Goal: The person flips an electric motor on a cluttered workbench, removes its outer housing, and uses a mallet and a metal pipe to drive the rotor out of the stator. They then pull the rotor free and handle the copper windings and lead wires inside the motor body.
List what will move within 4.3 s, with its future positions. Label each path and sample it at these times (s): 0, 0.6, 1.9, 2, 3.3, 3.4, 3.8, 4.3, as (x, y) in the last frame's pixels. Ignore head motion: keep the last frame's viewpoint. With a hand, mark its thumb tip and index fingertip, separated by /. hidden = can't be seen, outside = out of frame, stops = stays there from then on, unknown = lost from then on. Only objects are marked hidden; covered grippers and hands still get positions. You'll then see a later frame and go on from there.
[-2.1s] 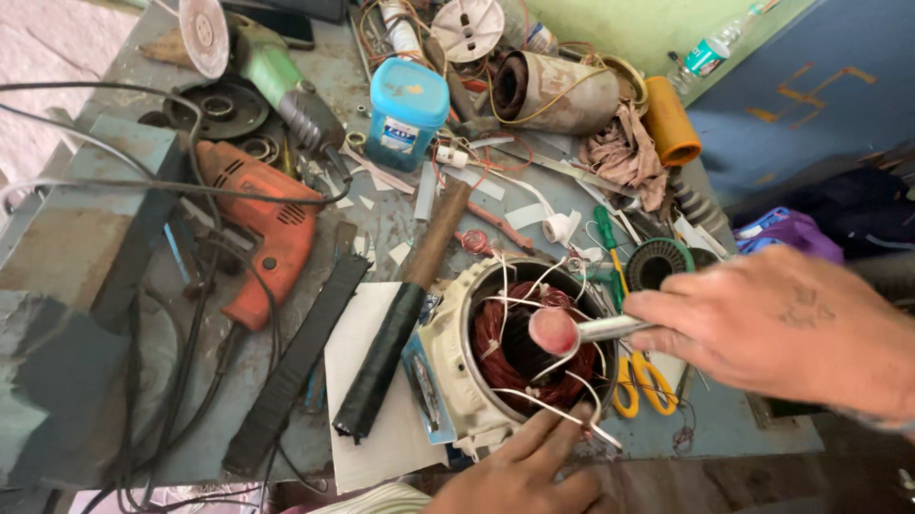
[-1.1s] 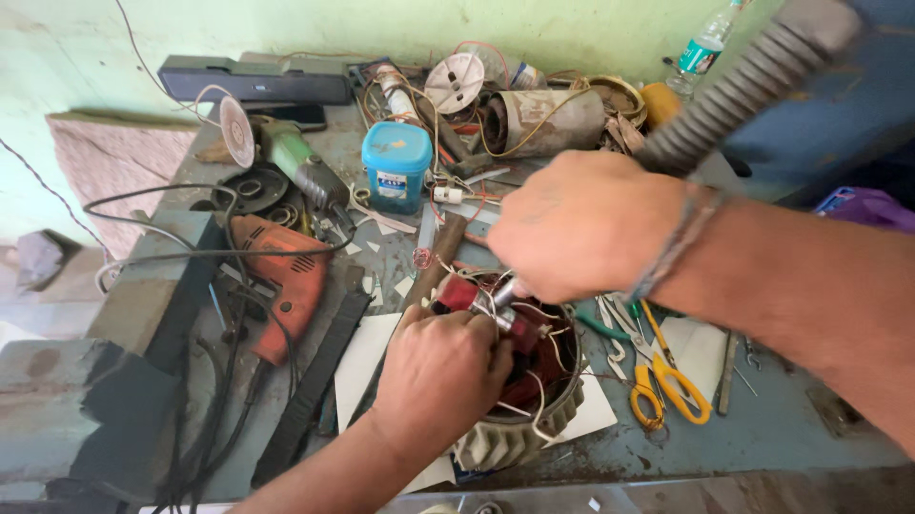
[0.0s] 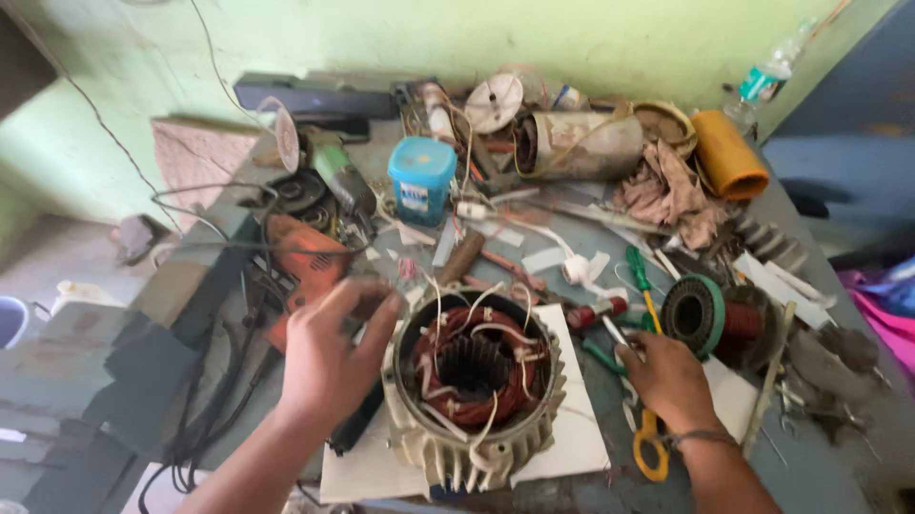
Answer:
red-tipped mallet with black grip: (618, 337) (639, 333) stops
left hand: (401, 310)/(392, 291) (437, 273)/(441, 272) (420, 276)/(416, 278) (428, 261)/(431, 276) (314, 170)/(409, 205) (308, 169)/(407, 196) (404, 245)/(422, 174) (429, 244)/(406, 192)
right hand: (617, 343)/(624, 337) (454, 287)/(455, 275) (450, 290)/(453, 281) (449, 290)/(451, 279) (441, 291)/(449, 288) (442, 287)/(450, 287) (445, 247)/(425, 240) (447, 215)/(434, 222)

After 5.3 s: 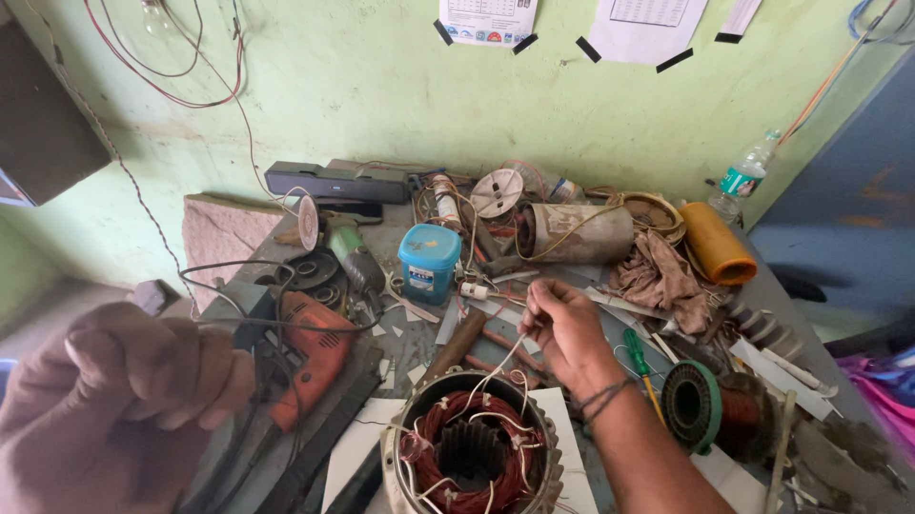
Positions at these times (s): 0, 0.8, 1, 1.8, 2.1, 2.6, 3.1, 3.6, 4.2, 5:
left hand: (146, 323)/(181, 326) (464, 253)/(468, 246) (470, 262)/(476, 263) (495, 278)/(494, 277) (492, 272)/(493, 277) (445, 203)/(450, 208) (523, 302)/(518, 284) (501, 258)/(495, 246) (487, 285)/(482, 289) (479, 376)/(477, 353)
right hand: (532, 278)/(531, 291) (516, 290)/(514, 292) (513, 298)/(510, 295) (512, 310)/(506, 297) (505, 322)/(499, 312) (493, 315)/(485, 307) (542, 300)/(539, 284) (528, 306)/(508, 301) (519, 297)/(516, 290) (580, 230)/(571, 245)

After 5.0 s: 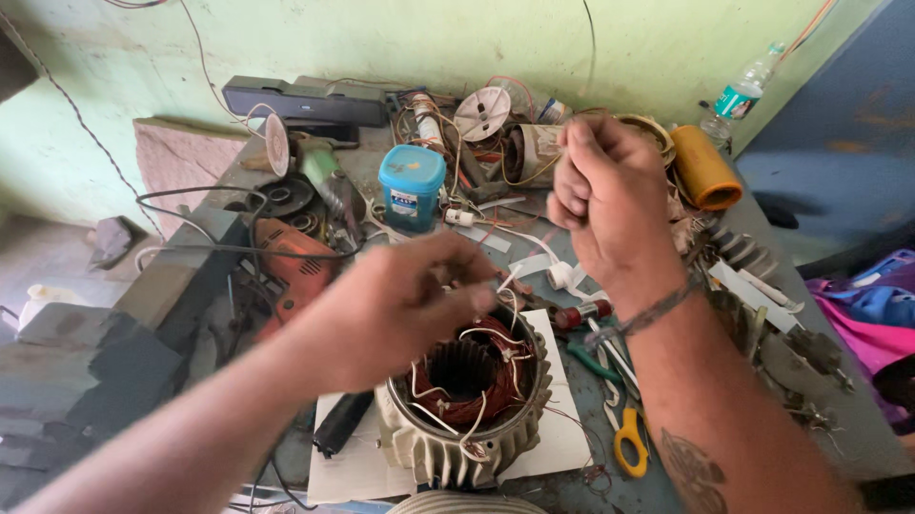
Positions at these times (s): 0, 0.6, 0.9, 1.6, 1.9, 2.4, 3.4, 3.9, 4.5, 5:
left hand: (467, 286)/(464, 265) (536, 289)/(552, 268) (482, 233)/(491, 240) (436, 73)/(444, 85) (446, 147)/(457, 139) (402, 217)/(424, 222) (405, 199)/(412, 185) (411, 174)/(406, 160) outside outside
right hand: (577, 131)/(566, 149) (421, 317)/(430, 244) (511, 256)/(517, 224) (471, 222)/(466, 206) (462, 180)/(450, 167) (457, 181)/(452, 183) (453, 189)/(451, 195) (440, 208)/(437, 215) (446, 199)/(444, 206) (458, 260)/(464, 261)

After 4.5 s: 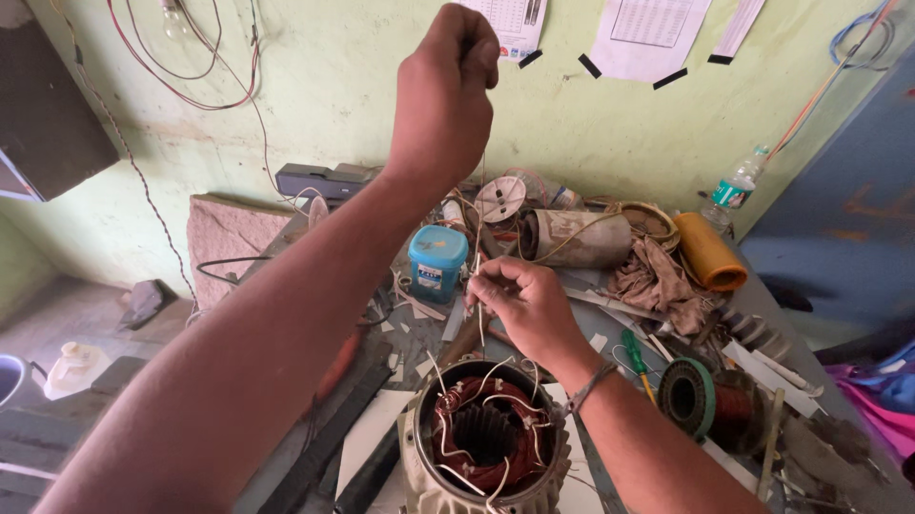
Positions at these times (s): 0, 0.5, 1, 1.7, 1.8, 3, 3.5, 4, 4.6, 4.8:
left hand: (479, 41)/(479, 48) (475, 43)/(472, 63) (463, 51)/(462, 59) (424, 353)/(440, 366) (416, 347)/(431, 365) (512, 377)/(523, 346) (522, 372)/(528, 358) (521, 375)/(527, 357) (522, 373)/(522, 353) (519, 371)/(517, 357)
right hand: (473, 284)/(470, 290) (481, 339)/(485, 339) (482, 340)/(488, 333) (470, 325)/(480, 330) (470, 329)/(479, 341) (531, 358)/(530, 347) (533, 387)/(538, 364) (536, 386)/(535, 362) (539, 370)/(539, 357) (542, 368)/(541, 360)

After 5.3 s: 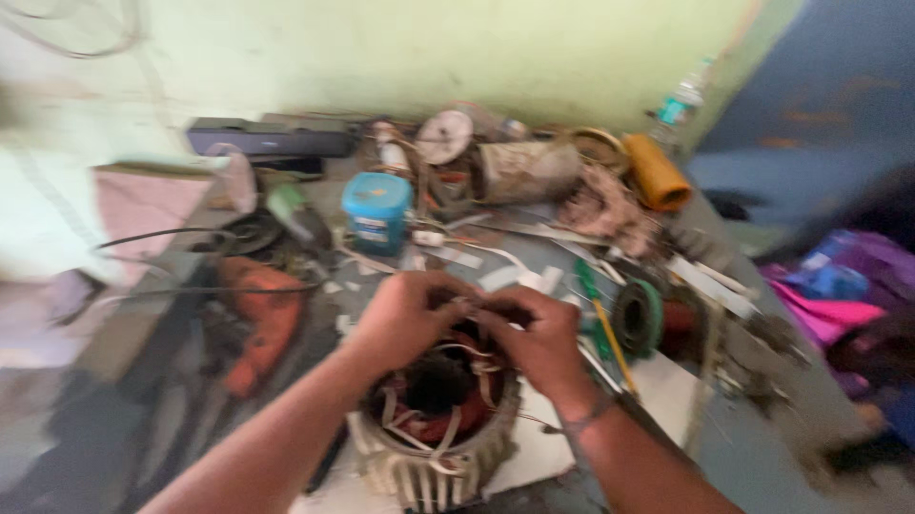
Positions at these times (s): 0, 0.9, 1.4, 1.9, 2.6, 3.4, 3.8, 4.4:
green-handled knife: (600, 338) (630, 310) (640, 301) (705, 333) (559, 408) hidden hidden hidden
left hand: (467, 308)/(470, 293) (484, 306)/(494, 318) (477, 327)/(505, 298) (480, 332)/(505, 290) (483, 331)/(509, 298) (467, 287)/(475, 300) (514, 301)/(510, 300) (422, 235)/(427, 239)
right hand: (479, 316)/(479, 302) (605, 339)/(606, 333) (612, 328)/(631, 324) (719, 342)/(714, 325) (562, 422)/(565, 400) (801, 121)/(788, 122) (572, 358)/(564, 342) (544, 305)/(532, 313)

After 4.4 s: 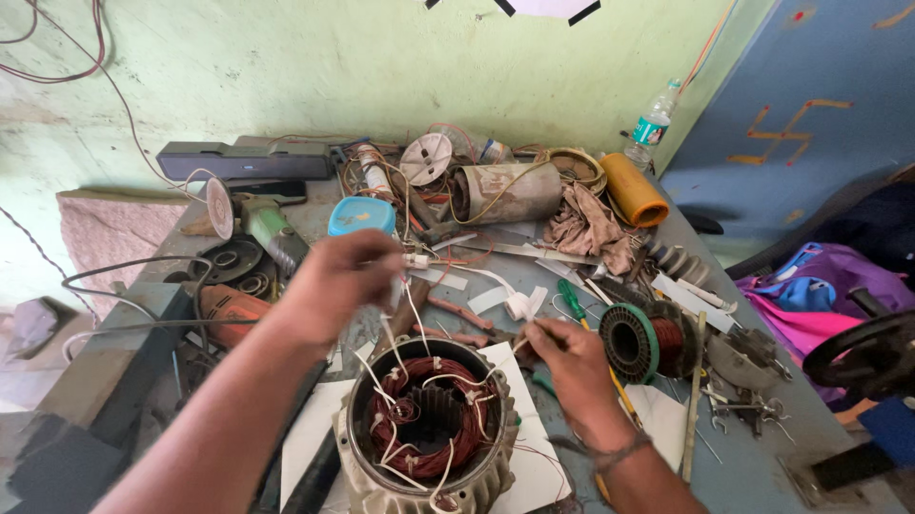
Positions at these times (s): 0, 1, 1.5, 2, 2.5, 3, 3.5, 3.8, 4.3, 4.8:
green-handled knife: hidden (587, 399) hidden hidden hidden hidden hidden (597, 418) (670, 478) (589, 456)
left hand: (405, 262)/(410, 266) (473, 382)/(514, 357) (446, 353)/(449, 347) (475, 330)/(482, 332) (487, 321)/(483, 328) (439, 347)/(444, 354) (443, 328)/(440, 334) (453, 315)/(445, 334) (456, 311)/(455, 332) (453, 312)/(457, 326)
right hand: (529, 327)/(517, 335) (592, 190)/(584, 210) (513, 370)/(502, 366) (532, 375)/(523, 368) (564, 414)/(569, 401) (543, 417)/(536, 394) (517, 426)/(510, 401) (596, 437)/(597, 403) (653, 467)/(656, 427) (589, 462)/(583, 430)

